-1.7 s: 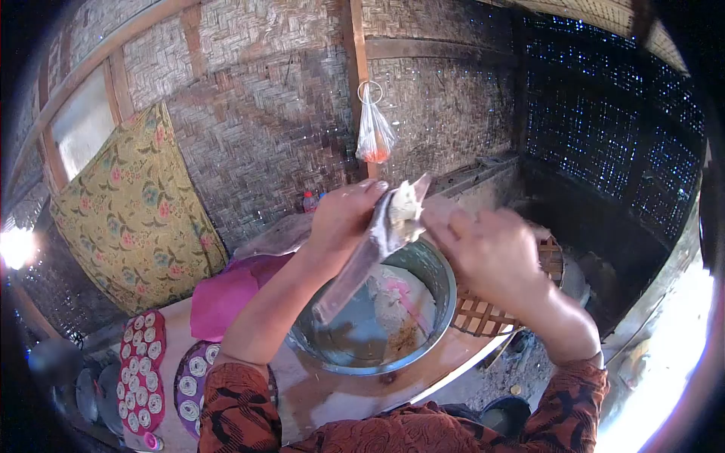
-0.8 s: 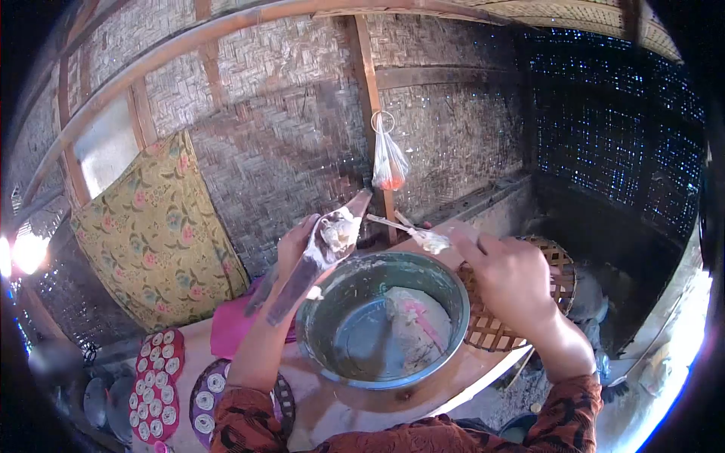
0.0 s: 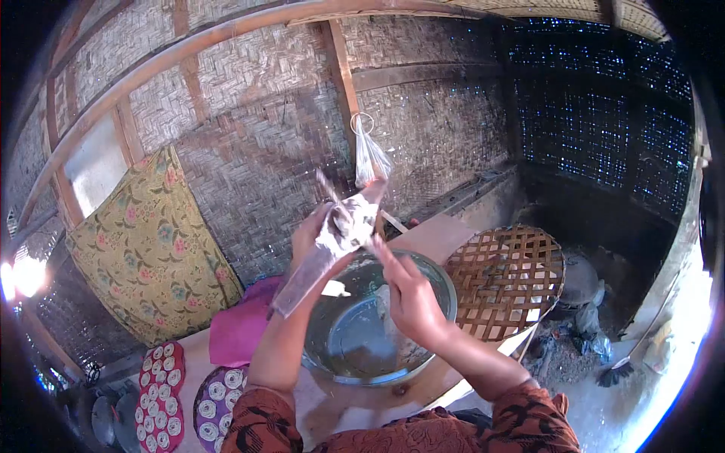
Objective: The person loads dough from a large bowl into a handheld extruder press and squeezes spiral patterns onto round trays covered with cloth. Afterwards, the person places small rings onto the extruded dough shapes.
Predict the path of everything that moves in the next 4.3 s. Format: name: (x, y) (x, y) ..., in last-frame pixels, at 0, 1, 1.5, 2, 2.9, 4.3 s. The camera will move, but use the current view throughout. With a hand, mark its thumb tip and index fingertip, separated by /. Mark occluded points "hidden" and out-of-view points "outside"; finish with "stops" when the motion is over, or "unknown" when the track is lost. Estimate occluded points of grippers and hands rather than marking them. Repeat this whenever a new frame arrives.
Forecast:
wooden press handle with brass barrel: (343, 229) (168, 306) (252, 431) (223, 440) (234, 410) (238, 412)
wooden-handled white plunger: hidden (294, 354) (280, 380) (208, 413) (235, 390) (239, 400)
long-handled dough spatula: (365, 236) (444, 316) stops
left hand: (361, 230)/(346, 215) (178, 305)/(185, 305) (263, 420)/(261, 405) outside (201, 348)/(217, 344) (201, 362)/(212, 362)
right hand: (401, 277)/(387, 243) (317, 343)/(303, 356) (276, 392)/(283, 372) (216, 451)/(213, 403) (250, 417)/(264, 433) (257, 429)/(279, 431)

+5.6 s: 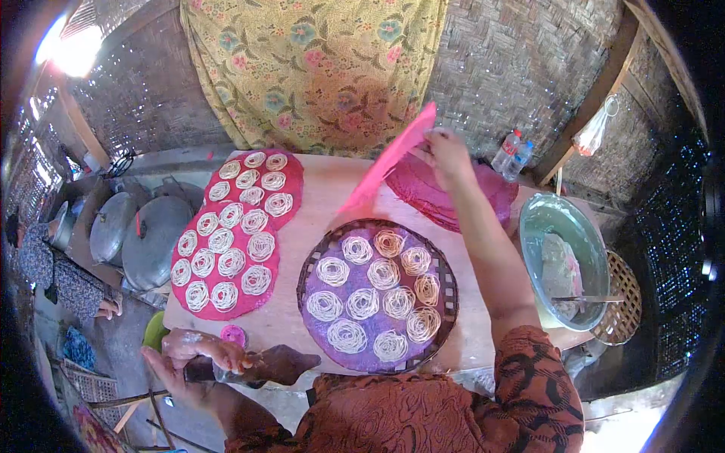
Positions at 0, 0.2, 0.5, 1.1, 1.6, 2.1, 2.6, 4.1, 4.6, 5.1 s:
wooden press handle with brass barrel: (227, 369) (226, 371) (227, 368) (221, 375) (217, 375) (346, 312) (335, 310) (327, 284) (319, 271) (321, 271)
wooden-handled white plunger: (210, 347) (205, 347) (201, 344) (189, 353) (179, 352) (371, 288) (344, 290) (330, 263) (321, 251) (322, 253)
bright pink round cloth: (389, 161) (381, 211) (367, 300) (379, 298) stops
left hand: (138, 348)/(212, 368) (141, 353)/(195, 354) (140, 343)/(206, 358) (130, 353)/(192, 366) (117, 345)/(182, 368) (251, 212)/(295, 211) (257, 228)/(273, 234) (245, 219)/(261, 221) (229, 210)/(246, 213) (236, 221)/(252, 223)
right hand: (424, 130)/(422, 131) (460, 188)/(461, 193) (457, 279)/(461, 282) (457, 277)/(463, 276) (450, 282)/(459, 271) (431, 329)/(404, 334) (383, 325)/(388, 343) (363, 275)/(374, 300) (357, 260)/(374, 287) (357, 263)/(376, 284)

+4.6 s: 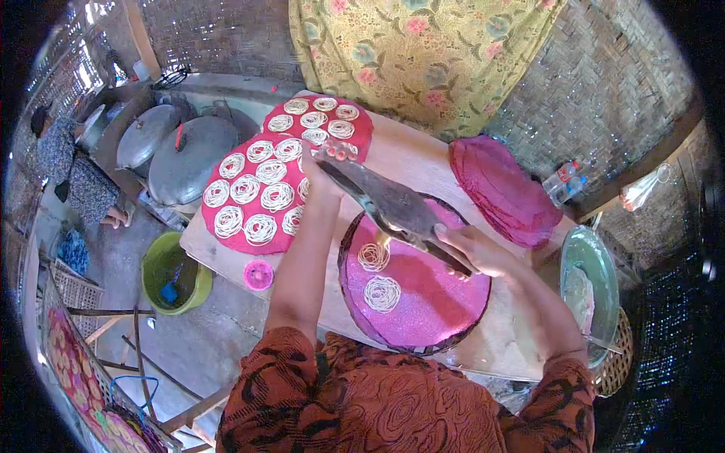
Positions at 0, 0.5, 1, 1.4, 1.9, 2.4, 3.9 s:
wooden press handle with brass barrel: (391, 228) (387, 229) (388, 211) (397, 196) (399, 194) (391, 199) (558, 277)
wooden-handled white plunger: (400, 207) (394, 211) (400, 194) (406, 179) (407, 179) (395, 184) (648, 344)
left hand: (304, 139)/(325, 146) (305, 153)/(324, 160) (306, 128)/(329, 139) (317, 119)/(339, 129) (317, 118)/(338, 129) (313, 130)/(330, 142) (558, 301)/(562, 290)
right hand: (441, 226)/(442, 259) (432, 230)/(438, 258) (440, 208)/(433, 241) (442, 190)/(448, 226) (443, 189)/(452, 224) (424, 191)/(433, 220) (690, 310)/(696, 298)

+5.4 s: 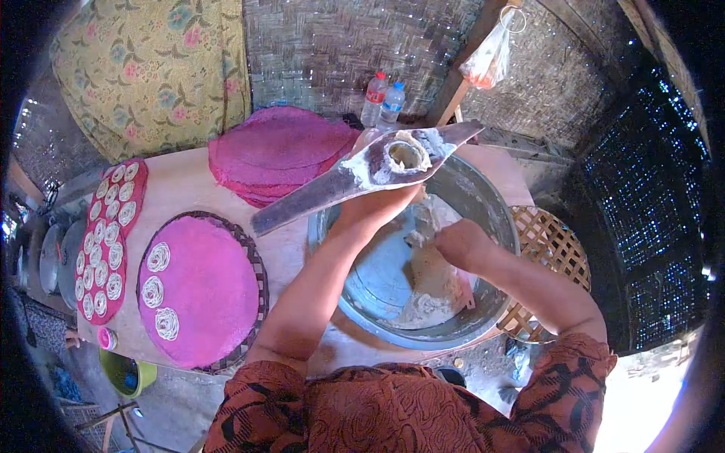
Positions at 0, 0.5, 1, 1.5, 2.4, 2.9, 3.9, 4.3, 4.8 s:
wooden press handle with brass barrel: (399, 159) (419, 157) (552, 206) (524, 223) (533, 209) (553, 227) hidden (177, 193) (181, 277)
wooden-handled white plunger: (417, 193) (434, 224) (435, 150) (326, 215) (343, 227) (347, 246) (361, 300) (300, 327) (243, 283)
long-handled dough spatula: hidden (440, 288) (567, 257) (533, 250) (567, 242) (574, 182) (492, 295) (481, 298) (481, 298)
left hand: (423, 167)/(415, 156) (452, 175)/(445, 155) (574, 235)/(597, 181) (533, 247)/(534, 221) (544, 232)/(544, 194) (566, 240)/(576, 205) unknown
right hand: (446, 247)/(450, 248) (485, 294)/(472, 286) (613, 334)/(593, 317) (586, 345)/(599, 317) (631, 334)/(640, 314) (619, 301)/(657, 271) (471, 315)/(470, 278) (365, 318)/(289, 359) (256, 324)/(261, 306)

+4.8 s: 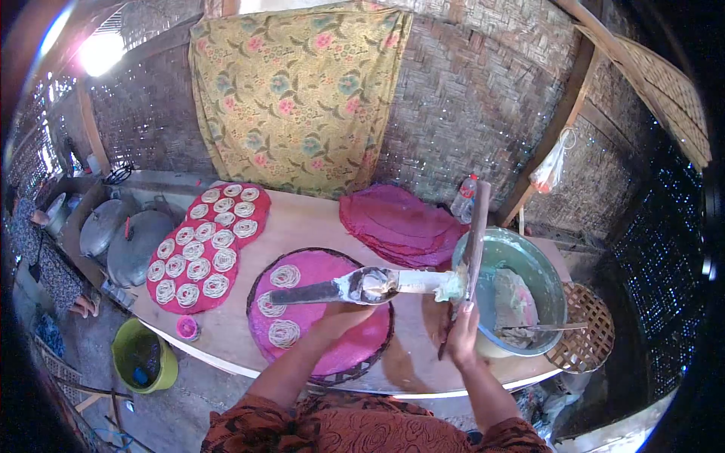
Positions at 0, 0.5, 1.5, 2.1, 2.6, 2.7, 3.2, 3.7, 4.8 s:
wooden press handle with brass barrel: (365, 287) (327, 311) (318, 335) (303, 324) (313, 329) (309, 328) (347, 320) (351, 312) (364, 291)
wooden-handled white plunger: (455, 283) (352, 277) (334, 315) (315, 307) (323, 314) (319, 314) (356, 304) (360, 299) (372, 280)
left hand: (378, 296)/(377, 282) (339, 344)/(350, 317) (282, 261)/(299, 268) (257, 245)/(271, 255) (267, 261)/(283, 269) (263, 257)/(279, 266) (298, 249)/(313, 260) (301, 238)/(313, 248) (316, 228)/(325, 238)
right hand: (470, 302)/(452, 303) (372, 329)/(385, 277) (351, 327)/(345, 354) (346, 328)/(353, 357) (347, 337)/(355, 362) (344, 337)/(350, 359) (384, 318)/(387, 349) (386, 313)/(394, 341) (394, 290)/(404, 317)

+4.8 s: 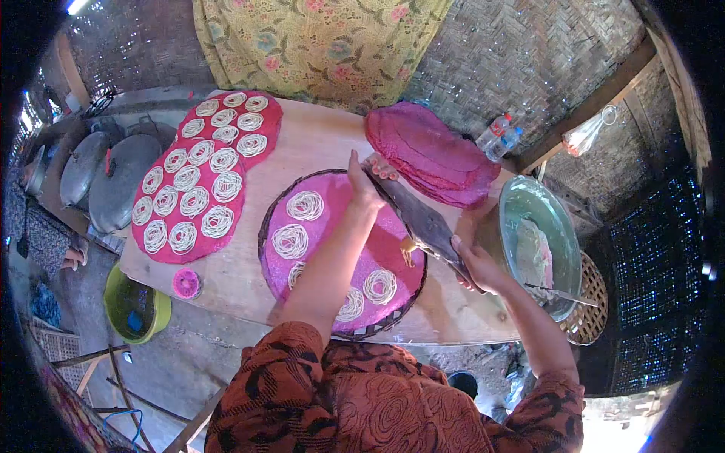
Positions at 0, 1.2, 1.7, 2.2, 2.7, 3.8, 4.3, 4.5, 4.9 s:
wooden press handle with brass barrel: (417, 237) (403, 235) (367, 305) (573, 246) (560, 200) (563, 209) (566, 214) (591, 225) (643, 255)
wooden-handled white plunger: (427, 224) (409, 222) (398, 328) (621, 335) (629, 255) hidden (568, 239) (587, 250) (640, 210)
long-handled dough spatula: (560, 294) (560, 294) (560, 294) (560, 294) (560, 294) (554, 286) (570, 300) (622, 295) (666, 280)
left hand: (355, 149)/(369, 165) (332, 147)/(347, 166) (446, 344)/(465, 322) (572, 303)/(575, 296) (567, 219)/(568, 209) (565, 228)/(572, 207) (569, 229)/(574, 213) (594, 238)/(598, 224) (644, 258)/(652, 244)
right hand: (455, 241)/(458, 271) (439, 235)/(434, 261) (465, 318)/(465, 308) (594, 345)/(637, 319) (661, 261)/(662, 260) (565, 294)/(559, 289) (585, 307)/(579, 303) (632, 303)/(628, 295) (667, 294)/(670, 284)

